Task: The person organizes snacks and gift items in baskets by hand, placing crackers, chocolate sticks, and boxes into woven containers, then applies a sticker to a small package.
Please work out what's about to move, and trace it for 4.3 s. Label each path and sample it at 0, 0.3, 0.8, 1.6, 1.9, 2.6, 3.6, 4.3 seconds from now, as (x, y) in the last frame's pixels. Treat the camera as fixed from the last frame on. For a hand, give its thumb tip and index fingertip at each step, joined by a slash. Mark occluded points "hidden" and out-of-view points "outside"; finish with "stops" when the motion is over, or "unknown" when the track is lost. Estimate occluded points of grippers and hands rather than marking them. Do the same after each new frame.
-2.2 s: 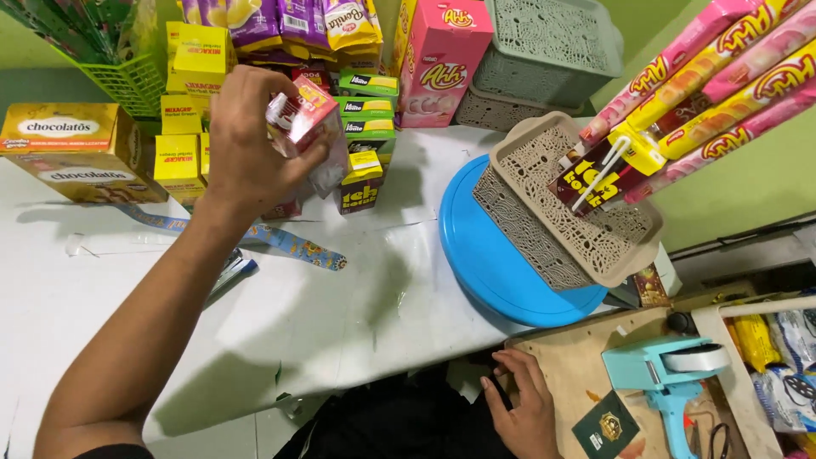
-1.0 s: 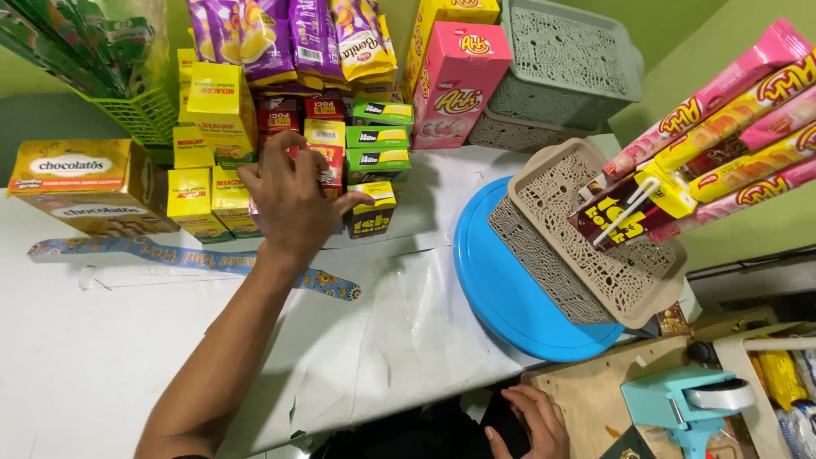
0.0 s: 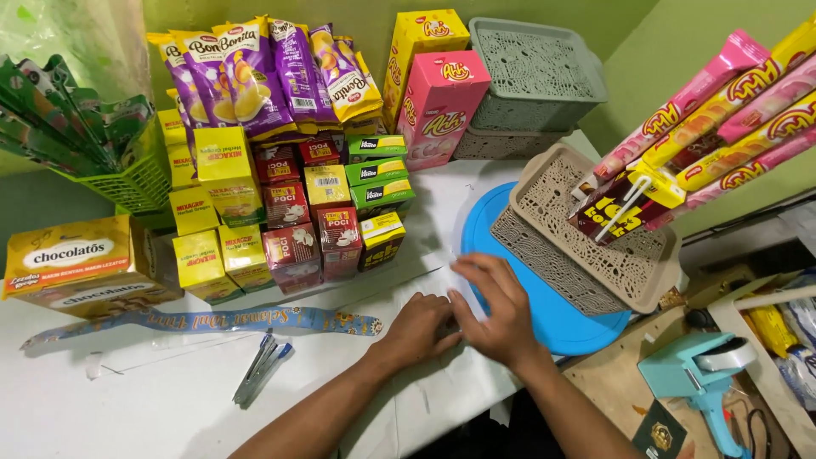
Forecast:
green La Fonte pasta box: (383, 199) (382, 198) (396, 201) (587, 340) (622, 426) outside outside outside
beige woven basket with snack arrangement: (587, 238) (587, 238) (587, 238) (587, 238) (587, 238) (587, 238) (587, 238) (569, 258)
left hand: (461, 338)/(451, 329) (462, 333)/(457, 326) (462, 334)/(456, 328) (453, 338)/(460, 311) (461, 345)/(472, 296) (533, 362)/(536, 325) (540, 356)/(545, 330) (545, 358)/(561, 331)
right hand: (455, 290)/(454, 269) (412, 207)/(398, 185) (426, 206)/(425, 195) (644, 325)/(649, 304) (665, 389)/(661, 376) (646, 415)/(627, 407) (640, 409)/(618, 391) (646, 417)/(619, 396)

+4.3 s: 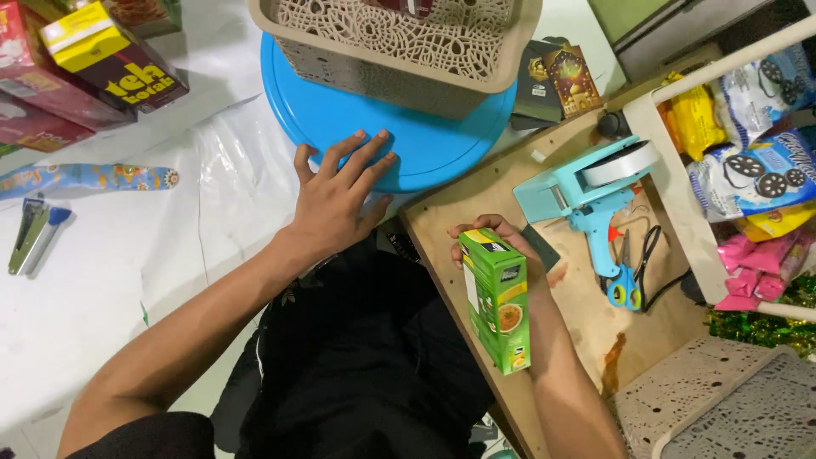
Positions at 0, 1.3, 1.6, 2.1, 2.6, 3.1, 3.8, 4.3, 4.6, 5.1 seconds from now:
green La Fonte pasta box: (496, 298) (431, 250) (394, 198) (390, 209) (251, 63) outside outside outside outside outside
beige woven basket with snack arrangement: (395, 45) (402, 18) stops
left hand: (388, 190)/(394, 154) (369, 289)/(400, 218) (383, 245)/(391, 200) (366, 249)/(374, 206) (272, 157)/(205, 66) outside (287, 5)/outside outside outside outside
right hand: (500, 244)/(478, 225) (474, 206)/(473, 189) (425, 175)/(436, 154) (433, 217)/(436, 173) (419, 218)/(434, 167) (424, 212)/(432, 159) (421, 216)/(430, 164) (420, 215)/(427, 162) (420, 214)/(428, 161) (421, 207)/(432, 157)

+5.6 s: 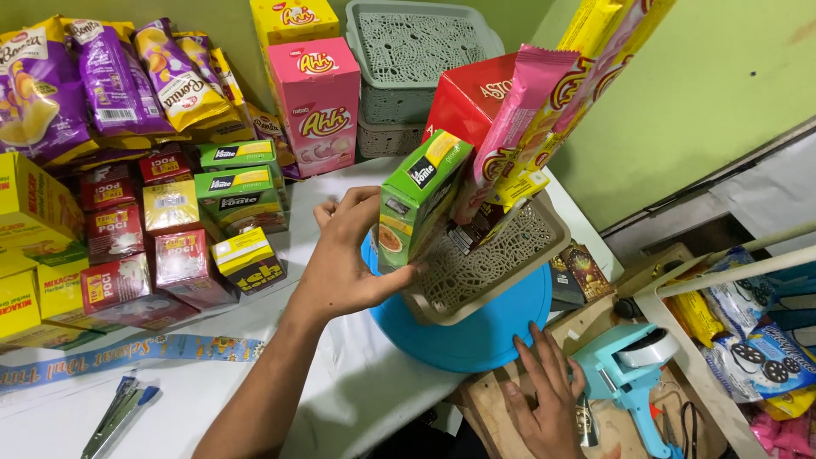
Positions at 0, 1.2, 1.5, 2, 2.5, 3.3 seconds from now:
green La Fonte pasta box: (422, 198) (414, 193) (344, 158) (151, 150) (102, 205) (85, 228)
left hand: (417, 270)/(414, 212) (386, 253)/(395, 186) (344, 215)/(339, 181) (155, 169)/(100, 158) (57, 194)/(29, 178) (63, 220)/(48, 134)
right hand: (509, 381)/(517, 338) (496, 385)/(519, 338) (499, 388)/(521, 340) (500, 391)/(516, 341) (498, 392)/(515, 342) (497, 399)/(511, 348)

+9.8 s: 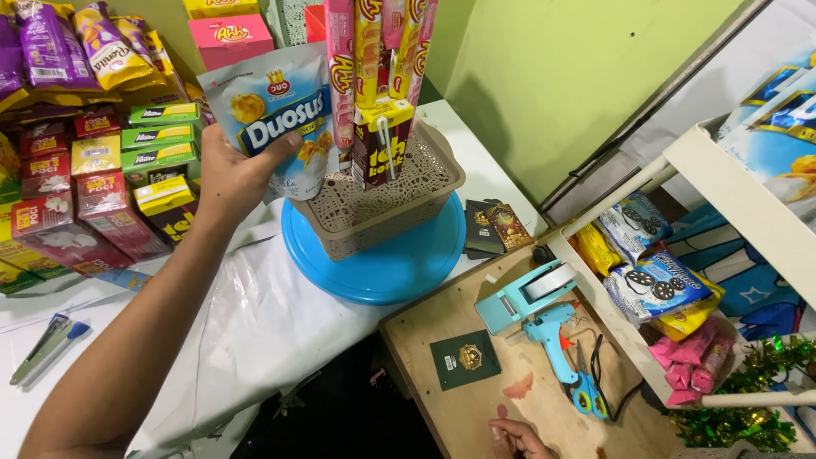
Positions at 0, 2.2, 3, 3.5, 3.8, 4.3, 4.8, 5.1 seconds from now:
Duosus snack pouch: (277, 121) (521, 321) (529, 274) (462, 206) (459, 192) (457, 180) (469, 184) (471, 186)
beige woven basket with snack arrangement: (377, 191) (377, 191) (373, 196) (355, 213) (358, 220) stops
round blue turntable: (375, 249) (375, 249) (362, 249) (353, 251) stops
left hand: (298, 137)/(291, 111) (435, 383)/(445, 312) (398, 320)/(391, 258) (359, 289)/(350, 240) (355, 284)/(347, 241) (352, 279)/(343, 238) stops
right hand: (490, 432)/(489, 423) (488, 374)/(500, 344) (499, 327)/(527, 278) (439, 259)/(433, 258) (455, 250)/(454, 248) (456, 233)/(451, 218) (465, 239)/(463, 218) (466, 239)/(468, 218)

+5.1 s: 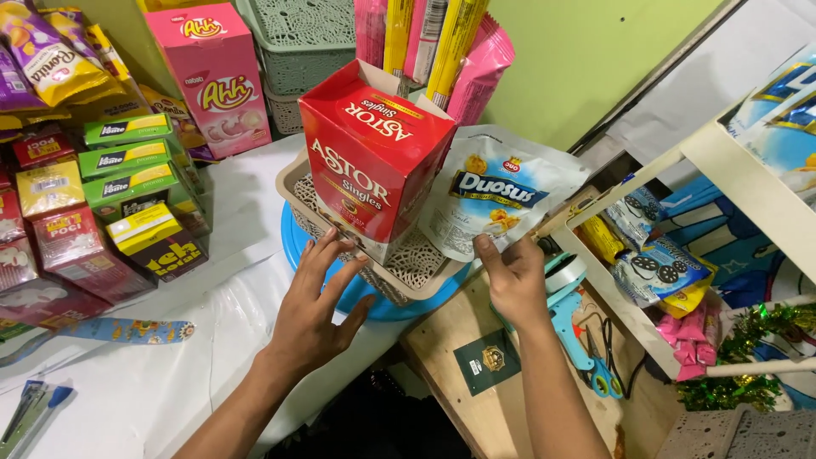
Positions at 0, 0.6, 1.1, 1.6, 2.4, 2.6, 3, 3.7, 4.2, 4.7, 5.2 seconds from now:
left hand: (372, 296)/(369, 258) (371, 294)/(369, 257) (367, 297)/(366, 257) (471, 412)/(470, 391) (540, 301)/(524, 296) (543, 302)/(532, 300) (513, 326)/(505, 334) (502, 329)/(491, 331) (514, 321)/(509, 318) (524, 313)/(515, 311) (501, 324)/(499, 323)
right hand: (485, 243)/(484, 221) (480, 244)/(484, 221) (485, 251)/(509, 211) (513, 356)/(517, 344) (529, 319)/(542, 319) (532, 318)/(547, 323) (525, 320)/(547, 331) (548, 319)/(569, 310) (583, 270)/(581, 254) (587, 266)/(576, 252) (578, 273)/(582, 252)

